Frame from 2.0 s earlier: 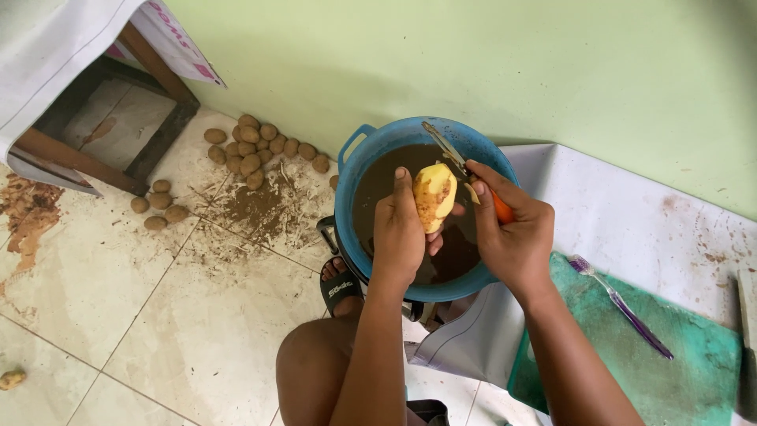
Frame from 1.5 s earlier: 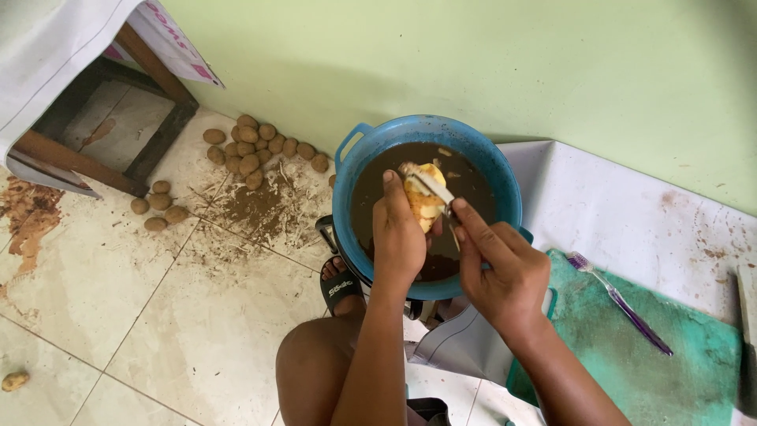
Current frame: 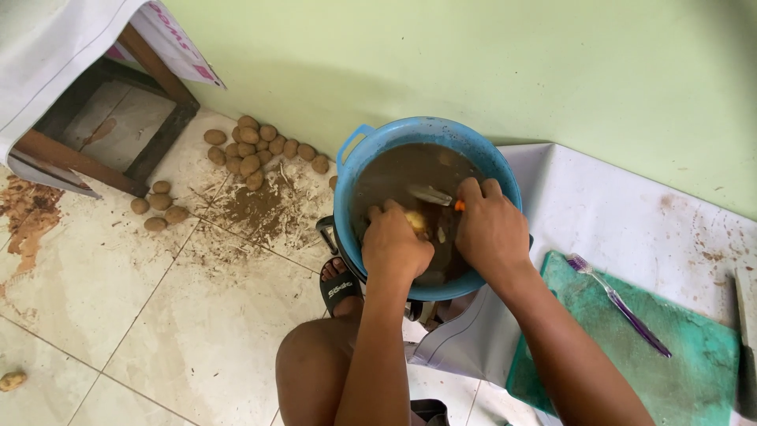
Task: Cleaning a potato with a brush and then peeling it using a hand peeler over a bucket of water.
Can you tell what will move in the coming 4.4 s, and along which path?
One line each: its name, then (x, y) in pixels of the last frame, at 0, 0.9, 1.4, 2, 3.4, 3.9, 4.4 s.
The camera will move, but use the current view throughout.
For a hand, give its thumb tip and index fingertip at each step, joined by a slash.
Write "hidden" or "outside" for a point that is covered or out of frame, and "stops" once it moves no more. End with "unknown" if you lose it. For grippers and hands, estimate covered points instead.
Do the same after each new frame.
partly peeled yellow potato: (414, 222) (429, 195) (426, 200) (416, 194) (406, 189) (411, 191) (428, 201)
orange-handled peeler: (453, 202) (488, 187) (472, 182) (497, 191) (436, 185) (451, 178) (461, 189)
left hand: (424, 235)/(397, 217) (409, 169)/(411, 183) (401, 172)/(436, 180) (389, 169)/(439, 174) (377, 173)/(403, 187) (385, 176)/(416, 183) (407, 179)/(434, 198)
right hand: (471, 215)/(466, 204) (454, 191)/(459, 206) (452, 181)/(453, 188) (500, 198)/(496, 180) (437, 186)/(428, 176) (459, 186)/(451, 172) (466, 196)/(460, 184)

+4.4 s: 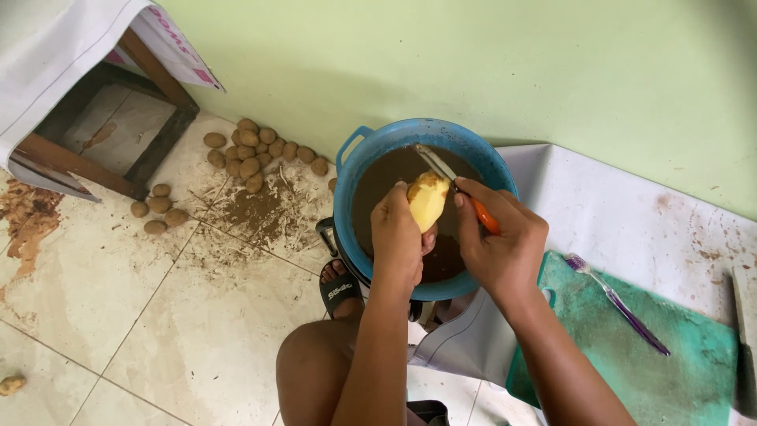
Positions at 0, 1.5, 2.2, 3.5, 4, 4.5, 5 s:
partly peeled yellow potato: (426, 201) (420, 205) (424, 200) (422, 196) (411, 213) (409, 198) (417, 196)
orange-handled peeler: (458, 189) (448, 196) (454, 204) (468, 198) (474, 197) (465, 221) (442, 225)
left hand: (405, 180)/(432, 199) (405, 180)/(436, 199) (404, 174)/(437, 213) (412, 167)/(417, 177) (402, 193)/(383, 201) (387, 180)/(416, 181) (389, 175)/(417, 188)
right hand: (463, 196)/(457, 184) (457, 202)/(449, 194) (464, 210)/(451, 202) (473, 206)/(471, 193) (482, 208)/(479, 195) (473, 226)/(462, 214) (449, 238)/(442, 226)

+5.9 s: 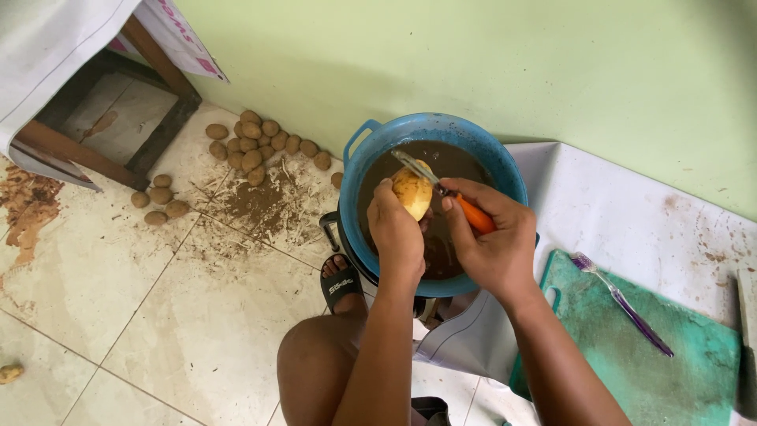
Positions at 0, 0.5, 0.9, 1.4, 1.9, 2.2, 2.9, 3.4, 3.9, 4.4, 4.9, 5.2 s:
partly peeled yellow potato: (413, 192) (417, 194) (417, 190) (426, 198) (420, 189) (423, 188) (430, 193) (433, 194) (424, 194) (430, 196) (427, 195) (436, 198)
orange-handled peeler: (444, 191) (463, 177) (453, 229) (463, 205) (466, 196) (455, 226) (455, 182) (472, 171) (451, 220) (453, 174) (458, 197) (459, 164)
left hand: (386, 180)/(415, 187) (397, 173)/(424, 175) (392, 176)/(424, 180) (405, 171)/(446, 203) (396, 173)/(435, 187) (396, 171)/(445, 174) (411, 169)/(446, 190) (412, 166)/(445, 205) (403, 173)/(434, 205) (410, 170)/(439, 205) (408, 167)/(439, 206) (418, 168)/(445, 206)
right hand: (451, 196)/(441, 185) (471, 182)/(465, 169) (461, 238)/(457, 224) (468, 212)/(465, 198) (472, 207)/(466, 192) (460, 235)/(457, 220) (460, 185)/(453, 176) (479, 176)/(471, 165) (457, 227)/(456, 212) (461, 180)/(453, 168) (464, 202)/(459, 193) (467, 170)/(460, 159)

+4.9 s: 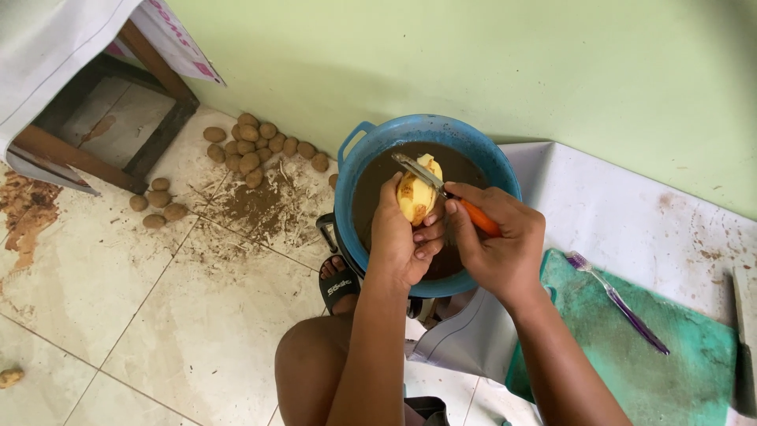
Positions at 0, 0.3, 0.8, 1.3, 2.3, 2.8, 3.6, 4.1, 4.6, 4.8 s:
partly peeled yellow potato: (418, 193) (427, 196) (416, 186) (428, 201) (419, 191) (416, 189) (413, 214) (410, 190) (415, 183) (421, 184)
orange-handled peeler: (447, 194) (449, 162) (447, 222) (450, 188) (448, 187) (460, 177) (477, 185) (499, 204) (495, 220) (488, 227)
left hand: (399, 166)/(430, 204) (409, 166)/(436, 204) (391, 171)/(427, 196) (412, 169)/(437, 199) (395, 164)/(419, 188) (397, 165)/(428, 187) (438, 209)/(407, 219) (429, 178)/(407, 192) (390, 155)/(438, 189) (398, 162)/(434, 201)
right hand: (453, 199)/(449, 190) (456, 168)/(450, 158) (453, 230)/(447, 216) (455, 195)/(449, 183) (457, 192)/(448, 181) (471, 179)/(459, 169) (472, 204)/(475, 181) (501, 216)/(500, 198) (504, 225)/(495, 204) (497, 234)/(485, 215)

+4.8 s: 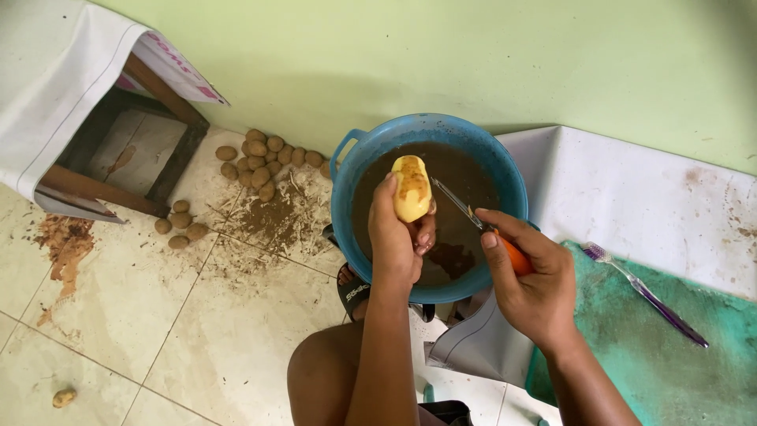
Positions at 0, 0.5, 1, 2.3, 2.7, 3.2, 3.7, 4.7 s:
partly peeled yellow potato: (410, 188) (415, 193) (425, 198) (405, 196) (410, 199) (425, 205) (406, 196) (420, 199)
orange-handled peeler: (483, 227) (455, 232) (452, 192) (441, 233) (434, 210) (437, 170) (430, 237) (441, 209)
left hand: (385, 168)/(427, 204) (382, 176)/(426, 190) (405, 177)/(432, 174) (365, 179)/(420, 188) (381, 175)/(415, 195) (398, 173)/(429, 203) (382, 183)/(421, 188) (398, 176)/(430, 201)
right hand: (492, 234)/(478, 214) (466, 248)/(460, 234) (462, 204)/(450, 189) (453, 246)/(442, 233) (445, 223)/(432, 212) (438, 172)/(427, 161) (438, 246)/(435, 236) (448, 215)/(443, 207)

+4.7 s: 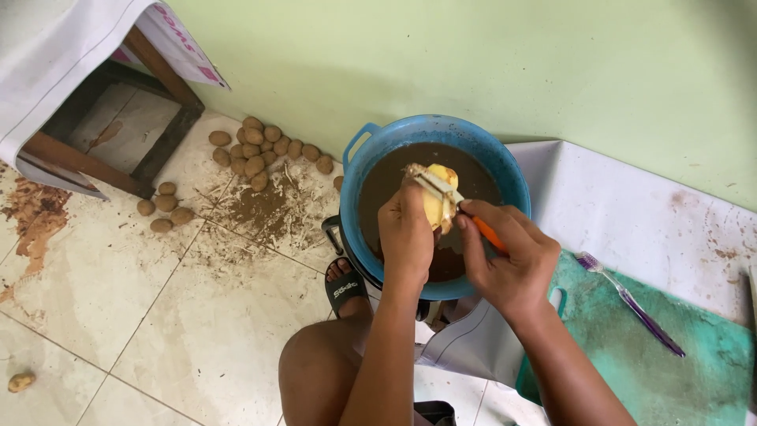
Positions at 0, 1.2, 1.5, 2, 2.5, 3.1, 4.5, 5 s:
partly peeled yellow potato: (436, 196) (430, 200) (430, 195) (435, 204) (425, 206) (436, 215) (419, 199) (419, 200)
orange-handled peeler: (459, 207) (457, 205) (468, 192) (456, 233) (471, 217) (476, 196) (453, 224) (464, 195)
left hand: (417, 172)/(445, 200) (402, 179)/(437, 194) (401, 174)/(435, 180) (410, 183)/(436, 215) (404, 172)/(422, 195) (431, 182)/(431, 206) (404, 181)/(428, 197) (402, 180)/(431, 192)
right hand: (465, 214)/(461, 205) (461, 212)/(458, 203) (474, 195)/(470, 184) (461, 240)/(457, 228) (477, 223)/(471, 213) (484, 200)/(475, 190) (457, 229)/(452, 217) (470, 199)/(464, 193)

